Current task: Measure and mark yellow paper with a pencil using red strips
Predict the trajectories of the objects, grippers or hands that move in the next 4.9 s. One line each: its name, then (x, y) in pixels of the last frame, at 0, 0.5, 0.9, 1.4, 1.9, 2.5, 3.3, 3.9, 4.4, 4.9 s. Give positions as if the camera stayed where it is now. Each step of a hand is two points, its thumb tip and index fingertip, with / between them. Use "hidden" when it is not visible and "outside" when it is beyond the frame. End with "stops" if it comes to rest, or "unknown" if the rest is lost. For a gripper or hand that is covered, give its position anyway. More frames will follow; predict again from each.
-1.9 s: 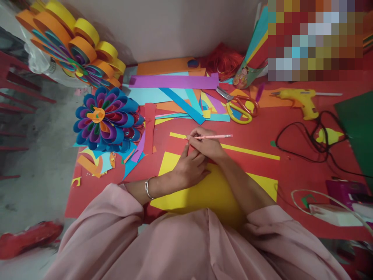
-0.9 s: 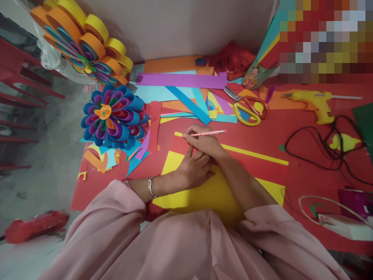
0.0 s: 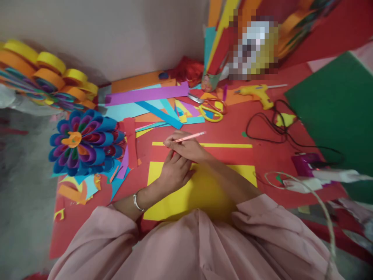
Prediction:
pink pencil: (189, 137) (242, 150) (253, 147) (245, 148) (240, 151) (251, 146) (260, 142) (278, 136) (270, 150) (225, 190)
long wide red paper strip: (209, 154) (209, 154) (213, 160) (213, 161) (209, 162) (211, 162) (209, 139) (223, 120) (192, 99) (185, 101)
left hand: (193, 169)/(194, 160) (192, 163)/(192, 150) (193, 163)/(192, 151) (193, 163)/(189, 149) (191, 167)/(191, 153) (192, 166)/(191, 154) (179, 136)/(179, 136) (198, 153)/(196, 151) (181, 92)/(176, 100) (186, 131)/(188, 132)
right hand: (165, 141)/(168, 147) (240, 161)/(248, 152) (242, 160)/(249, 155) (237, 165)/(245, 156) (236, 169)/(242, 159) (240, 162)/(251, 159) (249, 150)/(254, 159) (254, 143)/(262, 155) (256, 158)/(251, 146) (240, 190)/(232, 178)

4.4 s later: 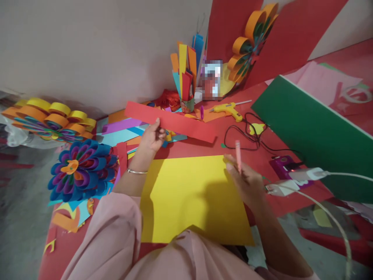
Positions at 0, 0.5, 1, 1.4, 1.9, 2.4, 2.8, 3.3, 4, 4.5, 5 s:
pink pencil: (239, 158) (211, 202) (204, 189) (210, 190) (212, 192) (209, 193) (219, 197) (245, 210) (211, 211) (208, 206) (207, 206)
long wide red paper strip: (171, 122) (166, 124) (166, 124) (166, 124) (166, 124) (167, 121) (184, 158) (201, 178) (208, 190) (207, 185) (207, 185)
large yellow paper sheet: (192, 196) (187, 196) (179, 189) stops
scissors with yellow and red handles: (190, 126) (190, 126) (190, 126) (190, 126) (190, 126) (190, 126) (190, 126) (190, 126) (190, 126) (188, 125) (164, 117)
left hand: (161, 118)/(157, 124) (166, 149)/(169, 150) (182, 201)/(183, 184) (182, 199)/(184, 188) (166, 137)/(169, 135) (166, 126)/(170, 122) (169, 160)/(177, 150) (204, 203)/(210, 197) (189, 146)/(190, 147) (200, 130)/(202, 129) (173, 118)/(175, 115)
right hand: (227, 166)/(225, 156) (225, 200)/(217, 188) (218, 187)/(210, 178) (224, 191)/(217, 180) (222, 188)/(215, 181) (224, 188)/(216, 182) (224, 192)/(216, 184) (248, 205)/(243, 193) (221, 201)/(214, 190) (220, 199)/(209, 188) (220, 198)/(209, 189)

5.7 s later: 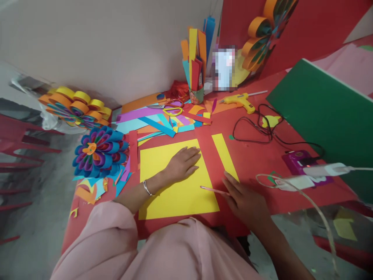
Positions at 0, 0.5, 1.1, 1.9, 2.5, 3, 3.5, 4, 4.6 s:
pink pencil: (216, 191) (220, 196) (225, 204) (221, 203) (217, 202) (230, 201) (231, 204) (228, 205) (226, 204)
long wide red paper strip: (216, 173) (214, 164) (217, 167) (213, 165) (212, 166) (214, 166) (214, 168) (210, 165) (211, 164)
large yellow paper sheet: (185, 177) (185, 170) (186, 167) (183, 168) (183, 166) stops
left hand: (198, 166)/(202, 156) (193, 137)/(198, 138) (212, 136)/(215, 127) (196, 144)/(198, 135) (197, 150)/(204, 143) (213, 168)/(213, 150) (211, 166)/(212, 150) (194, 138)/(192, 131) (194, 128)/(192, 123)
right hand: (227, 189)/(223, 179) (233, 196)/(227, 185) (237, 202)/(230, 191) (232, 200)/(227, 189) (229, 197)/(225, 186) (233, 195)/(233, 179) (233, 197)/(232, 183) (234, 197)/(231, 184) (233, 197)/(230, 186)

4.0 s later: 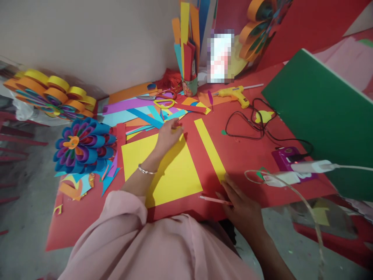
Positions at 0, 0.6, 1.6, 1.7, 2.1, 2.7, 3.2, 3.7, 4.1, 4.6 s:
pink pencil: (216, 201) (215, 200) (208, 201) (209, 201) (208, 201) (211, 205) stops
long wide red paper strip: (200, 161) (202, 159) (196, 155) (196, 155) (194, 148) stops
left hand: (186, 133)/(184, 125) (186, 122)/(183, 117) (178, 112)/(180, 108) (179, 111)/(180, 108) (206, 170)/(203, 151) stops
right hand: (223, 193)/(221, 180) (222, 193)/(220, 182) (219, 197)/(215, 188) stops

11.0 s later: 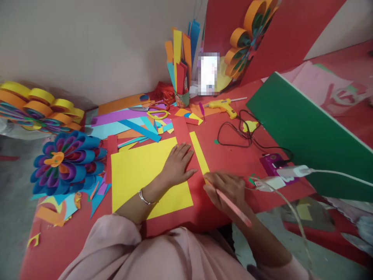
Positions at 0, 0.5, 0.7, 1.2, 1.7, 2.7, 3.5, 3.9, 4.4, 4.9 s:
pink pencil: (230, 205) (215, 139) (213, 138) (211, 139) (211, 140) (208, 144) (207, 144) (210, 147) (215, 165) (231, 210)
left hand: (197, 170)/(194, 151) (197, 170)/(193, 151) (196, 170)/(193, 151) (196, 170)/(194, 151) (196, 170)/(194, 151) (196, 170)/(193, 151) (196, 170)/(194, 151) (198, 176)/(194, 150) stops
right hand: (207, 179)/(202, 176) (195, 131)/(196, 134) (193, 132)/(194, 135) (193, 133)/(193, 135) (193, 133)/(193, 136) (192, 135)/(192, 137) (192, 136)/(191, 136) (193, 139)/(192, 140) (198, 153)/(197, 155) (209, 187)/(206, 186)

